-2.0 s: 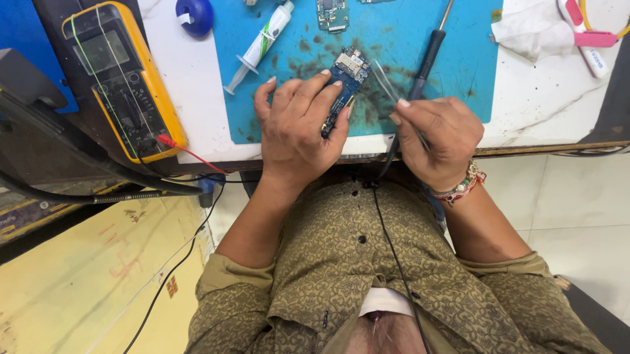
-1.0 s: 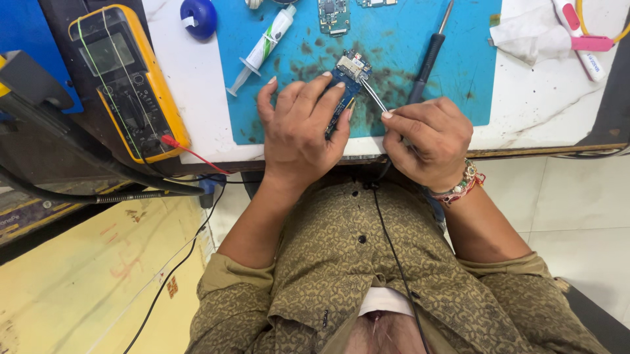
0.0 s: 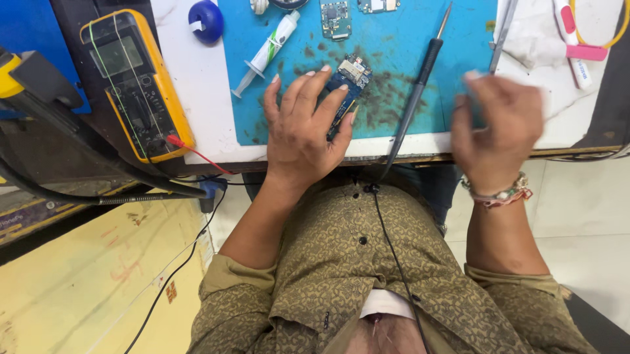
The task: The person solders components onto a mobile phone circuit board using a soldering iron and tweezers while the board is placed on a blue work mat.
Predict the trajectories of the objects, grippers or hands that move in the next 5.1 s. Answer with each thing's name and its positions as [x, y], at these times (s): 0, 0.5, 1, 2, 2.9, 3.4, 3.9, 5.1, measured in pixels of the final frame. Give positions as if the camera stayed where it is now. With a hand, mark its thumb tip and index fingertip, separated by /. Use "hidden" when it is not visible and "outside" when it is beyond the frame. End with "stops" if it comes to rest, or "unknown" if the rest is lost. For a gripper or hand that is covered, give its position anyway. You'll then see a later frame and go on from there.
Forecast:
black soldering iron: [417, 91] [414, 94] [478, 86] [411, 140] stops
left hand: [349, 115]/[342, 88] [349, 118]/[343, 97] [347, 115]/[342, 98] [347, 111]/[325, 79] unknown
right hand: [459, 94]/[466, 72] [434, 104]/[415, 86] [455, 89]/[482, 76] [394, 130]/[405, 124] stops

